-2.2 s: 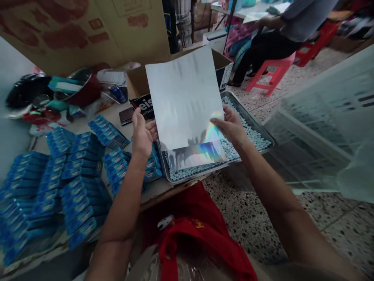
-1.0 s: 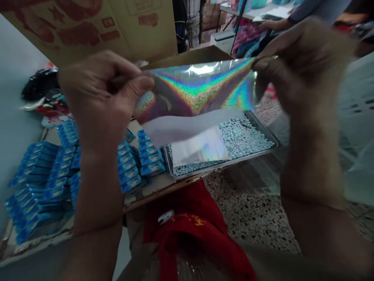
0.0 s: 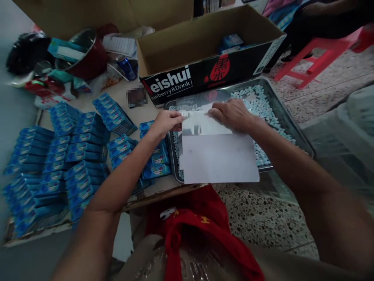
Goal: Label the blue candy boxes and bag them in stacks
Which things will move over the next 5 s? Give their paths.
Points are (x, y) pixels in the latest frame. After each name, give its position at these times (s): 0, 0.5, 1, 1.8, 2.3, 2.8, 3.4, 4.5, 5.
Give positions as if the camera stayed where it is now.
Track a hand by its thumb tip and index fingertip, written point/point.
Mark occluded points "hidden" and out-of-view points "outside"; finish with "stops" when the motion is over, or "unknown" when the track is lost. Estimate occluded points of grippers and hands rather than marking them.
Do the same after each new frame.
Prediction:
holographic sticker sheet: (217, 147) (220, 145) (217, 146) (205, 141) stops
silver sticker strip: hidden hidden hidden (89, 158) (108, 154) (115, 151) (120, 149) (117, 146) (117, 146)
silver sticker strip: hidden hidden hidden (120, 158) (130, 155) (136, 154) (136, 150) (114, 160) (120, 155)
left hand: (188, 117)/(184, 119) (189, 119)/(188, 122) (186, 119)/(186, 121) (62, 152)/(92, 153) (106, 153)/(99, 156) (111, 154)/(104, 152) (119, 157)/(113, 153) (109, 167)/(104, 171) (118, 165)/(115, 168)
right hand: (207, 112)/(211, 113) (189, 120)/(181, 114) (194, 136)/(192, 140) (85, 157)/(101, 149) unknown

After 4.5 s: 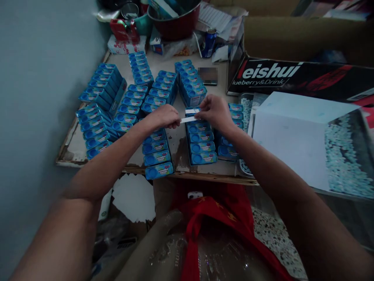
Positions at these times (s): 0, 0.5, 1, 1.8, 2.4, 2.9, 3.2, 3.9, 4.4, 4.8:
holographic sticker sheet: (293, 137) (293, 137) (300, 136) (296, 136) (291, 131) (293, 135) (301, 129) (286, 135) stops
silver sticker strip: hidden hidden hidden hidden hidden hidden hidden (241, 110) (192, 128) (191, 128)
silver sticker strip: hidden hidden hidden hidden hidden hidden hidden (269, 129) (210, 140) (208, 141)
left hand: (182, 124)/(180, 125) (185, 126)/(183, 128) (270, 73)/(260, 75) (276, 110)/(282, 105) (268, 106)/(282, 104) (278, 106)/(293, 101) (270, 102)/(281, 97) (241, 114)/(225, 113) (186, 130)/(181, 131) (184, 131)/(179, 132)
right hand: (196, 117)/(200, 110) (197, 115)/(201, 109) (308, 98)/(304, 99) (287, 97)/(280, 91) (292, 114)/(286, 115) (287, 105)/(279, 105) (299, 111)/(300, 115) (244, 106)/(252, 111) (201, 124)/(204, 127) (199, 125)/(202, 128)

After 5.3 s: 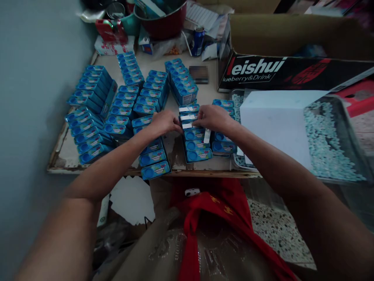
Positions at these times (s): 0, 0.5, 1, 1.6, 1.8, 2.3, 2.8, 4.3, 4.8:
holographic sticker sheet: (276, 126) (276, 126) (276, 126) (276, 126) (276, 126) (276, 126) (283, 129) (275, 140) (275, 140)
silver sticker strip: (207, 136) (195, 121) (186, 135) (189, 134) (188, 132) (191, 134) stops
silver sticker strip: hidden hidden hidden hidden hidden hidden hidden (274, 115) (208, 134)
silver sticker strip: hidden hidden hidden hidden hidden hidden hidden (295, 143) (242, 156)
left hand: (181, 132)/(179, 129) (199, 129)/(191, 128) (184, 135)/(177, 142) (184, 138)/(178, 141) (183, 138)/(179, 138) (191, 104)/(185, 104) (277, 106)/(268, 104) (292, 100)/(256, 120) (206, 136)/(197, 140)
right hand: (195, 123)/(200, 121) (186, 105)/(194, 106) (196, 132)/(199, 126) (196, 131)/(196, 124) (193, 130)/(200, 125) (267, 83)/(272, 86) (286, 118)/(274, 120) (290, 115)/(293, 121) (220, 134)/(224, 141)

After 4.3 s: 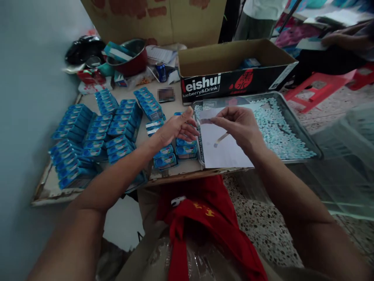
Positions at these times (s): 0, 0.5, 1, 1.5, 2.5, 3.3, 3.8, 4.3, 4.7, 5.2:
silver sticker strip: (206, 121) (166, 145) (160, 156) (162, 155) (160, 158) stops
silver sticker strip: (221, 139) (196, 157) (178, 170) (180, 168) (158, 166) (162, 167) stops
left hand: (199, 111)/(196, 127) (161, 147)/(157, 151) (149, 158)/(149, 162) (153, 159)/(151, 161) (153, 168)/(148, 170) (144, 188)/(154, 189) (137, 141)/(138, 133) (150, 138)/(151, 131) (151, 147)/(152, 141) (144, 159)/(144, 153)
right hand: (209, 120)/(215, 123) (171, 143)/(176, 148) (163, 151)/(167, 153) (166, 150)/(171, 149) (163, 161)/(166, 158) (167, 156)/(170, 153) (162, 158)/(154, 138) (158, 165)/(153, 143) (160, 160)/(154, 143) (155, 154)/(151, 136)

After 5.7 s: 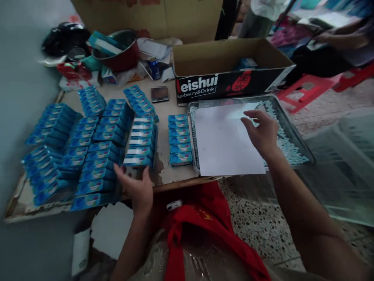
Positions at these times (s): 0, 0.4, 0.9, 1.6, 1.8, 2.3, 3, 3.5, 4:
holographic sticker sheet: (228, 138) (227, 140) (228, 147) (219, 143) (221, 143) (222, 143) (221, 140) stops
silver sticker strip: hidden hidden hidden hidden hidden hidden (239, 161) (196, 132) (174, 117)
silver sticker strip: hidden hidden hidden hidden hidden hidden hidden (214, 145) (184, 130)
left hand: (150, 167)/(118, 162) (207, 101)/(202, 91) (224, 123)/(218, 125) (216, 117)/(213, 119) (215, 120)/(213, 122) (216, 120)/(216, 121) (218, 112)/(219, 109) (194, 134)/(188, 138) (169, 118)/(164, 118)
right hand: (240, 117)/(241, 112) (226, 114)/(223, 120) (233, 129)/(223, 128) (222, 123)/(216, 117) (224, 123)/(221, 120) (224, 120)/(220, 120) (241, 151)/(242, 157) (198, 128)/(204, 131) (179, 116)/(182, 118)

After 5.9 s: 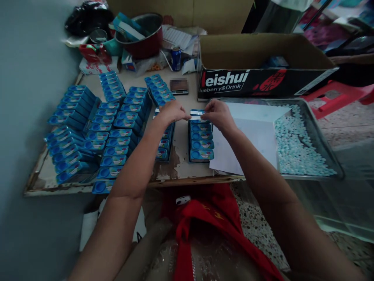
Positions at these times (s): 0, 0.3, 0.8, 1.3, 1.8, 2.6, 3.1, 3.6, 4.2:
holographic sticker sheet: (245, 137) (245, 137) (245, 137) (253, 134) (251, 136) (242, 135) (245, 135) stops
silver sticker strip: hidden hidden hidden hidden hidden hidden (264, 117) (247, 119) (197, 129)
silver sticker strip: hidden hidden hidden hidden hidden hidden hidden (266, 135) (210, 140)
left hand: (190, 120)/(185, 119) (187, 120)/(185, 120) (187, 120)/(185, 119) (255, 109)/(246, 108) (257, 110)/(251, 108) (255, 103)/(251, 106) (246, 108)/(245, 112) (250, 109)/(237, 120) (190, 128)/(188, 132)

